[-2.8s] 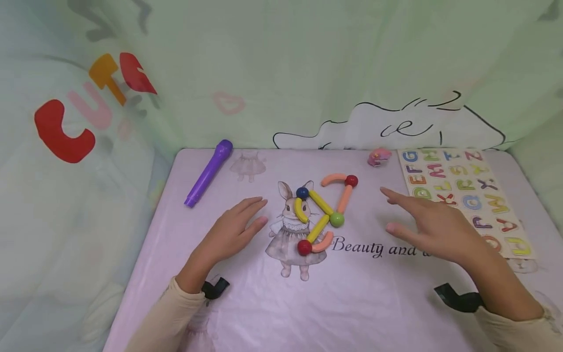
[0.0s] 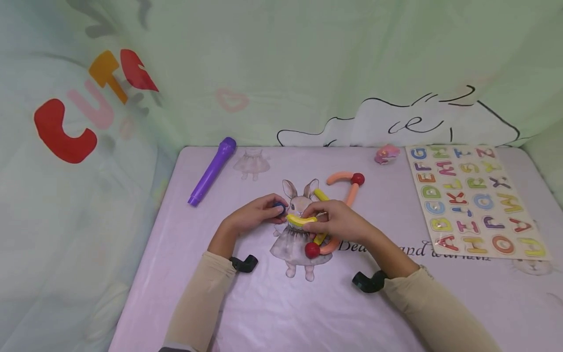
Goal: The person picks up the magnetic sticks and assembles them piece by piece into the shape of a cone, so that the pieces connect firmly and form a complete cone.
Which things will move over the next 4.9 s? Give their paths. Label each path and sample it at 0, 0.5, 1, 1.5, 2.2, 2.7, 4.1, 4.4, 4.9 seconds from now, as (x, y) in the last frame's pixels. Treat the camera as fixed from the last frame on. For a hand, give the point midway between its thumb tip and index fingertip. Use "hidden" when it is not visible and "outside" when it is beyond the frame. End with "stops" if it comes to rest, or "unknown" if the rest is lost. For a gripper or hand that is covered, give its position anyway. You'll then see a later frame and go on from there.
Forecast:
blue magnetic ball: (281, 208) (271, 209) (272, 208) (274, 212) (274, 213) (274, 212) (267, 202) stops
curved yellow magnetic stick: (300, 221) (297, 224) (296, 209) (293, 205) (291, 205) (291, 205) (280, 213) (279, 215) (275, 215)
left hand: (298, 208) (293, 214) (287, 207) (287, 210) (288, 211) (289, 208) (283, 202) stops
right hand: (315, 225) (310, 225) (307, 204) (305, 199) (306, 198) (305, 198) (303, 210) (303, 216) (299, 217)

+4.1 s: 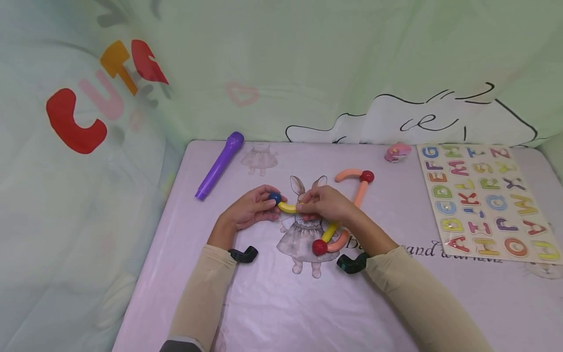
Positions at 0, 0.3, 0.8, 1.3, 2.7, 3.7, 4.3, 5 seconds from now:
curved yellow magnetic stick: (288, 209) (287, 212) (283, 211) (280, 215) (278, 222) (279, 223) stops
curved peach magnetic stick: (347, 173) (347, 173) (347, 173) (347, 173) (347, 173) (349, 172) (352, 163) (338, 166)
V-shaped cluster of magnetic sticks and balls: (359, 198) (359, 198) (359, 198) (359, 198) (359, 198) (359, 198) (349, 215) (351, 213)
right hand: (311, 207) (311, 213) (307, 214) (338, 196) (375, 171) (366, 172) (370, 164) (355, 167)

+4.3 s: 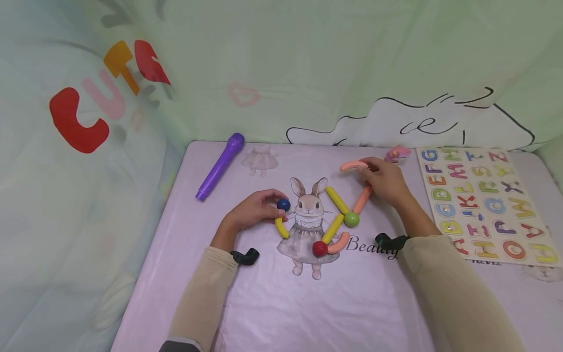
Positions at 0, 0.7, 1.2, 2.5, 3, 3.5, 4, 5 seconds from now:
blue magnetic ball: (283, 205) (283, 206) (284, 207) (284, 210) (284, 210) (284, 210) (284, 210) (278, 217)
curved peach magnetic stick: (353, 165) (339, 167) (315, 188) (302, 203) (300, 205) (299, 206) (299, 206) (290, 200)
V-shaped cluster of magnetic sticks and balls: (353, 215) (361, 201) stops
right hand: (370, 166) (356, 169) (336, 193) (317, 208) (316, 209) (316, 210) (316, 207) (313, 200)

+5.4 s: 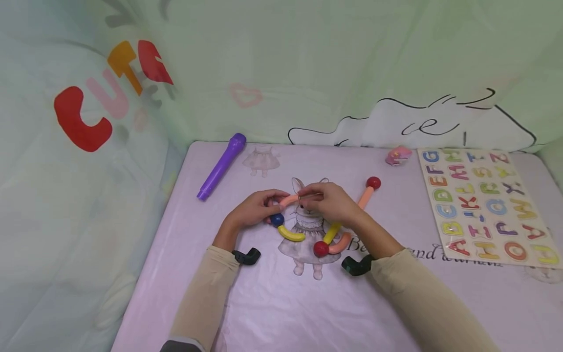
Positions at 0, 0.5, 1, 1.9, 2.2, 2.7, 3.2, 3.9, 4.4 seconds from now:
red magnetic ball: (321, 248) (321, 248) (321, 250) (328, 226) (325, 224) (323, 212) (320, 202) (323, 194) (307, 200)
straight yellow magnetic stick: (332, 233) (332, 233) (328, 240) hidden hidden hidden hidden (333, 215) (333, 215)
V-shaped cluster of magnetic sticks and balls: (364, 199) (364, 199) (364, 199) (372, 209) stops
right hand: (314, 200) (328, 225) (332, 251) (337, 229) (336, 224) (334, 214) (331, 203) (334, 198) (318, 202)

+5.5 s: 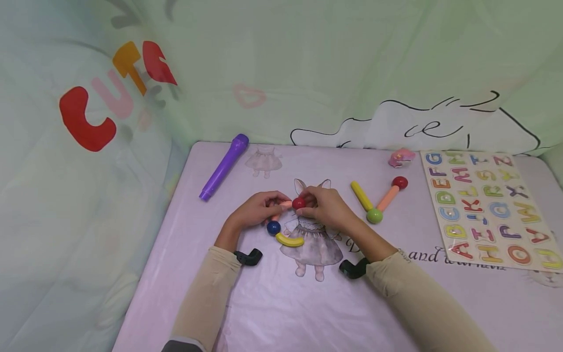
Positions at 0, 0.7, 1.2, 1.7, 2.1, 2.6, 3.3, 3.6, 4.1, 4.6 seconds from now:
curved peach magnetic stick: (281, 207) (276, 217) (276, 218) (274, 221) stops
curved peach magnetic stick: (342, 228) (342, 228) (342, 228) (342, 228) (344, 231) (344, 230) (337, 227) (328, 221) (322, 216) (314, 211)
right hand: (311, 206) (311, 203) (331, 207) (354, 229) (358, 235) (358, 234) (351, 230) (341, 223) (331, 208) (323, 210)

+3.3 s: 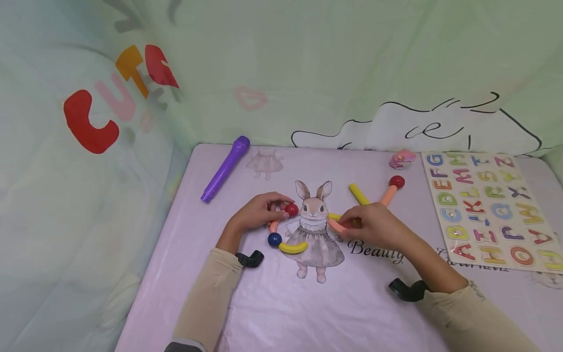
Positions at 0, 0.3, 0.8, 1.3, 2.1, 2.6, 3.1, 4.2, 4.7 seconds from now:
curved peach magnetic stick: (338, 228) (329, 223) (323, 217) (315, 212) (310, 211) (308, 212) stops
right hand: (352, 231) (343, 224) (332, 210) (324, 212) stops

